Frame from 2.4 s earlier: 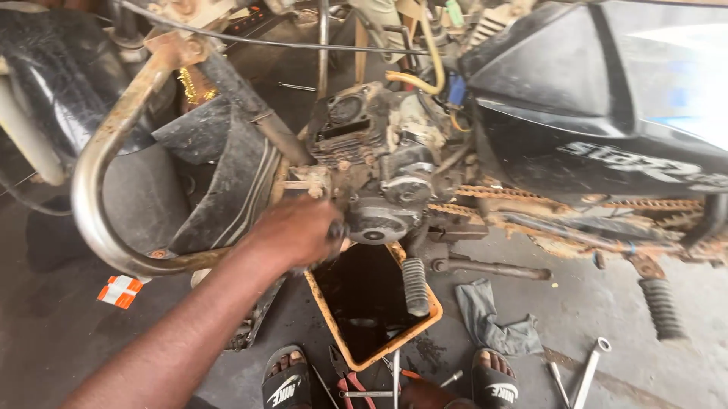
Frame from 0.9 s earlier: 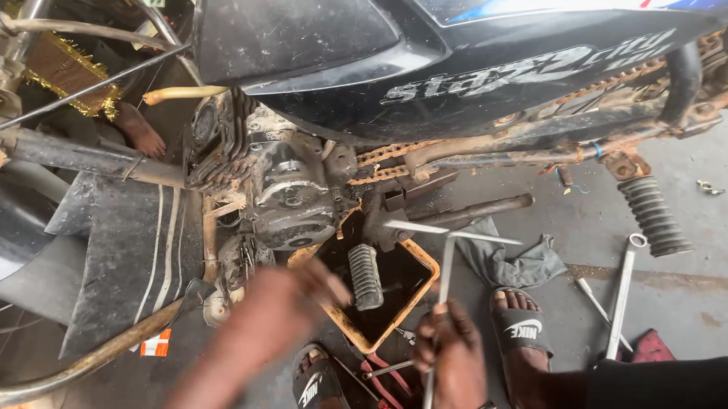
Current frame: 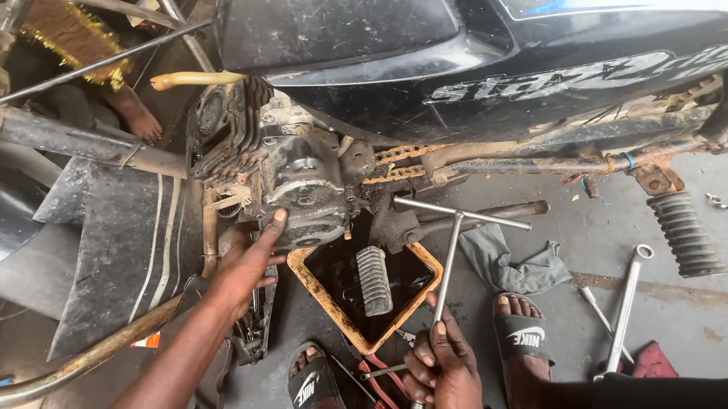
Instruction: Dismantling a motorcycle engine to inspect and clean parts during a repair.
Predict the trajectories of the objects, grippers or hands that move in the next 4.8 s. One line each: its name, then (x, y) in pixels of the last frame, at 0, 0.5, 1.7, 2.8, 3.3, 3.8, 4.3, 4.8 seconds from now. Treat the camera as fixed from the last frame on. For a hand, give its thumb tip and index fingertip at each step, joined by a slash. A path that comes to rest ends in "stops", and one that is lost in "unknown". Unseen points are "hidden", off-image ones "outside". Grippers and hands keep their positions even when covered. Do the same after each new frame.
T-handle socket wrench: (446, 278) (429, 278) (424, 274) (426, 265) (462, 263) (379, 226) (219, 153) (205, 150)
left hand: (279, 222)/(246, 226) (282, 216)/(260, 218) (283, 219)/(260, 219) (279, 210)/(266, 216) (286, 213)/(249, 218) (303, 248)/(273, 199) (289, 252)/(282, 187) (292, 256)/(285, 185)
right hand: (436, 325)/(428, 297) (438, 319)/(430, 294) (423, 317)/(411, 293) (422, 309)/(409, 293) (449, 317)/(436, 303) unknown

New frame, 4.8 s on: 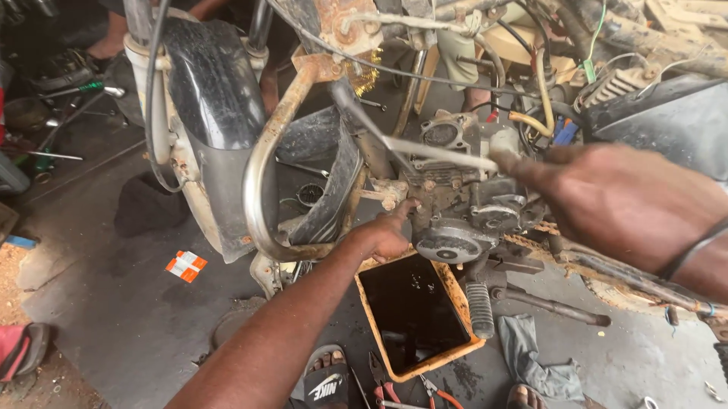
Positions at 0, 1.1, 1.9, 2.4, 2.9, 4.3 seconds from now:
T-handle socket wrench: (455, 158) (460, 165) (453, 170) (455, 178) (480, 162) (484, 168)
left hand: (399, 256)/(413, 201) (391, 247)/(409, 201) (373, 232)/(391, 211) (376, 236)/(386, 220) (373, 235)/(382, 221) (381, 237)/(381, 225)
right hand: (547, 193)/(512, 159) (551, 204)/(535, 198) (544, 190)/(501, 166) (537, 196)/(495, 171) (580, 172)/(549, 172) (610, 176)/(546, 157)

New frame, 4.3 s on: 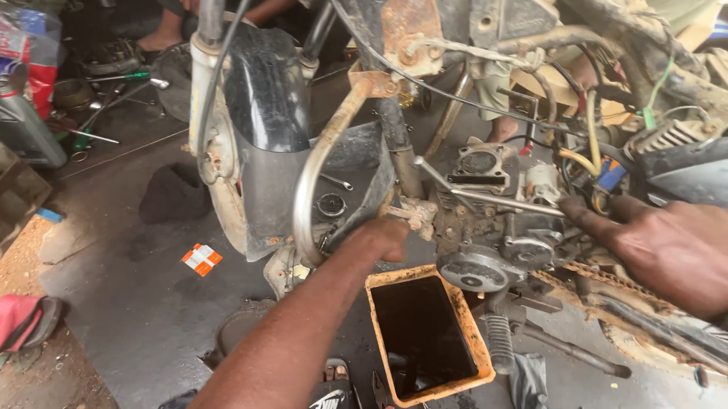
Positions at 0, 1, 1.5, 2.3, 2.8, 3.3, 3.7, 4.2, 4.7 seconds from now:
T-handle socket wrench: (508, 202) (489, 151) (499, 210) (510, 206) (512, 195) (514, 179) (517, 162) (491, 152) (507, 203)
left hand: (393, 254)/(395, 242) (387, 255)/(389, 246) (390, 257)/(392, 245) (395, 256)/(393, 244) (437, 242)/(426, 239) (441, 239)/(436, 238) (438, 243)/(430, 245) (439, 243)/(434, 243) (440, 239)/(431, 239)
right hand: (636, 229)/(573, 201) (577, 164)/(595, 186) (592, 198)/(579, 168) (603, 223)/(575, 203) unknown

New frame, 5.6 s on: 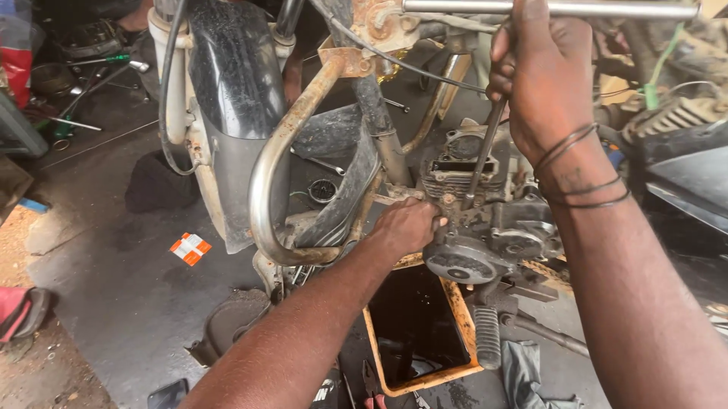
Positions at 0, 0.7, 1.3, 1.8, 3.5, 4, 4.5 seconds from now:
T-handle socket wrench: (493, 127) (473, 128) (471, 129) (479, 128) (534, 243) hidden hidden
left hand: (438, 223)/(433, 222) (440, 221)/(435, 221) (442, 218)/(436, 216) (442, 221)/(437, 219) (441, 222)/(431, 222) (426, 199)/(414, 201) (422, 167)/(411, 172)
right hand: outside/(508, 58) (468, 10)/(460, 51) (468, 8)/(458, 47) (493, 4)/(478, 57) (671, 293)/(584, 306) unknown

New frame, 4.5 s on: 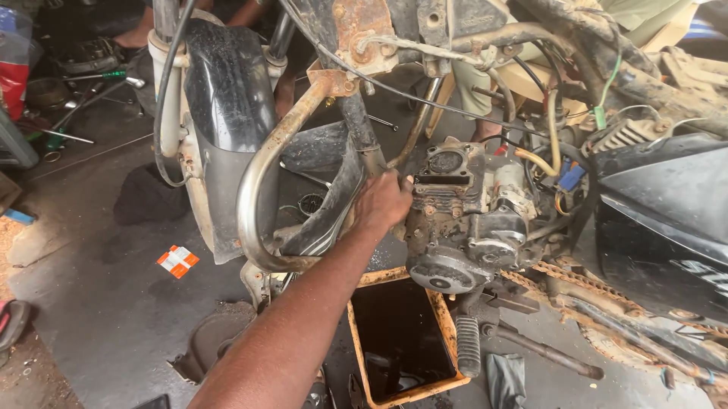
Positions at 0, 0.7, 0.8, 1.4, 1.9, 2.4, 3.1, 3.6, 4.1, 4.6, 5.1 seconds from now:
finned engine cylinder block: (445, 180) (445, 180) (445, 180) (442, 181) (445, 178) (446, 178) (443, 178) (444, 177) (448, 172) (438, 166) (432, 165)
left hand: (409, 182)/(400, 186) (413, 175)/(406, 189) (411, 174)/(405, 189) (409, 173)/(398, 181) (413, 167)/(405, 192) (411, 170)/(399, 183) (413, 159)/(391, 172) (415, 156)/(387, 166) (421, 143)/(393, 158) (407, 139)/(386, 145) (395, 150)/(385, 163)
right hand: (714, 399)/(689, 395) (424, 294)/(425, 284) (442, 260)/(441, 249) (452, 219)/(473, 160) (453, 213)/(473, 144) (453, 213)/(474, 144) (452, 212)/(475, 141) (452, 212)/(476, 141) (455, 211)/(487, 141) (456, 201)/(471, 161) (467, 192)/(459, 155)

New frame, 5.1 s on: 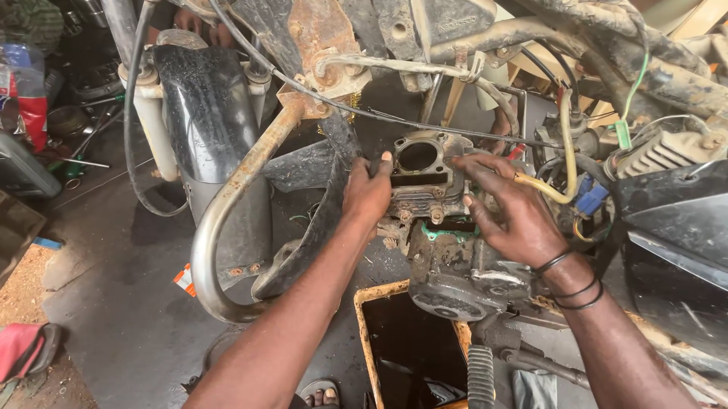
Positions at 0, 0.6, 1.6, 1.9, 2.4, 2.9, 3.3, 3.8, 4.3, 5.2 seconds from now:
finned engine cylinder block: (423, 176) (431, 167) (430, 161) (431, 159) (428, 162) (427, 171) (419, 166) (416, 162) (425, 163) (425, 161)
left hand: (388, 156)/(380, 170) (394, 147)/(388, 161) (394, 147)/(371, 157) (393, 133)/(371, 152) (387, 135)/(380, 159) (388, 145)/(382, 161) (384, 150)/(378, 163) (378, 144)/(376, 156) (400, 141)/(382, 151) (392, 145)/(385, 160)
right hand: (467, 204)/(455, 163) (484, 197)/(473, 144) (480, 196)/(471, 136) (483, 189)/(478, 132) (476, 171)/(480, 131) (449, 171)/(482, 136) (438, 157)/(465, 132) (441, 144)/(458, 132) (450, 150)/(469, 130) (431, 164)/(449, 132)

